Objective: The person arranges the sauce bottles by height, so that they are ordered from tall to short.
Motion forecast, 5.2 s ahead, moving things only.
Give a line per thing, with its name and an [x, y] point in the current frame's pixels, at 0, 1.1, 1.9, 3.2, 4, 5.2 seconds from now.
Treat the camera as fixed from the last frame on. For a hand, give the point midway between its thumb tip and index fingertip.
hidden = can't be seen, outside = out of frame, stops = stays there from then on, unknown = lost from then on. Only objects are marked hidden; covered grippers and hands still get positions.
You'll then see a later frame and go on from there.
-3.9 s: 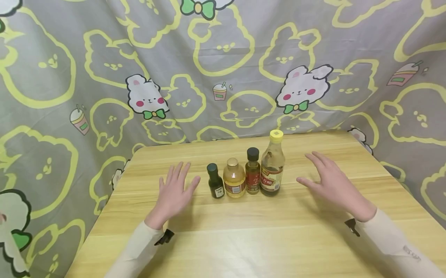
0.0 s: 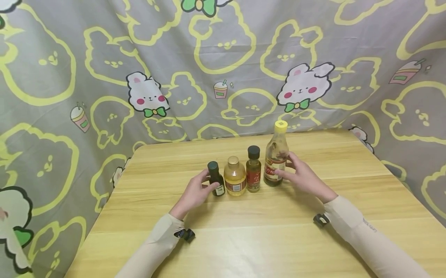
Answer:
tall sauce bottle with yellow cap: [277, 156] [277, 147] [279, 141] [280, 132] [282, 130] [283, 128]
right hand: [279, 162] [279, 152] [281, 146] [294, 147] [282, 131] [273, 145]

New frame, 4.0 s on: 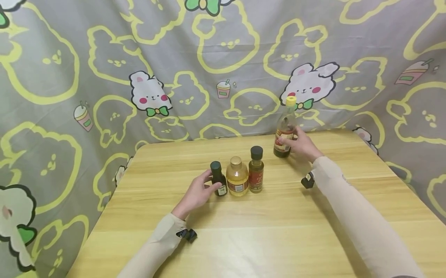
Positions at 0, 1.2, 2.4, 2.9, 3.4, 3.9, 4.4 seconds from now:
red-labeled bottle with black cap: [256, 171] [256, 171] [256, 171] [256, 170] [256, 169] [259, 167] [260, 162]
right hand: [285, 131] [276, 146] [257, 167] [257, 167] [257, 166] [259, 163] [261, 158]

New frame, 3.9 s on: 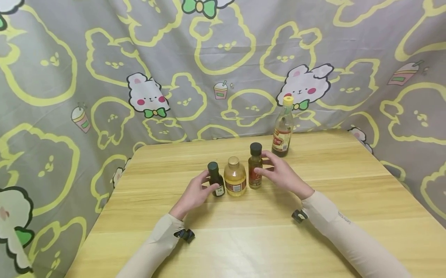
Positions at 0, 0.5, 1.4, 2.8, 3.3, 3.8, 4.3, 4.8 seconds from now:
red-labeled bottle with black cap: [256, 167] [258, 162] [260, 155] [262, 144] [261, 140] stops
right hand: [256, 163] [258, 158] [260, 151] [263, 138] [262, 135] [262, 132] stops

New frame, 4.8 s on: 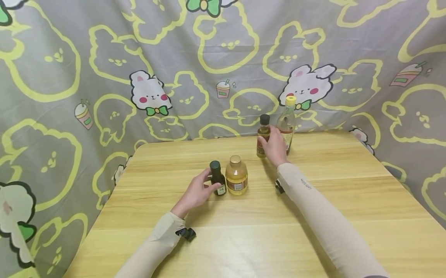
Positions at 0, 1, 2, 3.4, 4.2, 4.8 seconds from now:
round bottle of golden liquid: [236, 177] [236, 177] [236, 177] [238, 175] [240, 166] [240, 161]
right hand: [264, 131] [267, 138] [250, 153] [237, 157] [239, 148] [238, 148]

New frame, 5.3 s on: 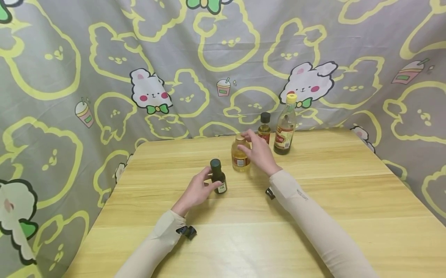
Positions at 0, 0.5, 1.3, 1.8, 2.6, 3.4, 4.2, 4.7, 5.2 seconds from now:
round bottle of golden liquid: [241, 154] [242, 150] [244, 145] stops
small dark bottle with green cap: [218, 177] [219, 177] [218, 177] [218, 177] [218, 177] [219, 177] [218, 176] [219, 173] [221, 166]
left hand: [221, 177] [221, 176] [221, 176] [221, 177] [221, 177] [221, 177] [221, 177] [221, 174] [223, 166]
right hand: [240, 141] [241, 135] [243, 131] [243, 129] [243, 128] [247, 130] [256, 144] [262, 149] [264, 151]

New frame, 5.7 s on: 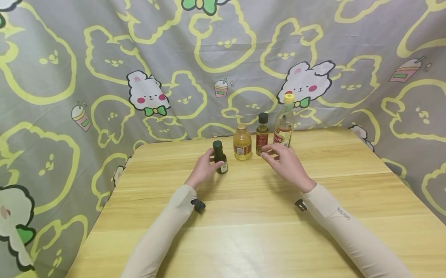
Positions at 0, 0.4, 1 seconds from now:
small dark bottle with green cap: [220, 158] [220, 150] [221, 146]
left hand: [222, 157] [223, 150] [223, 144]

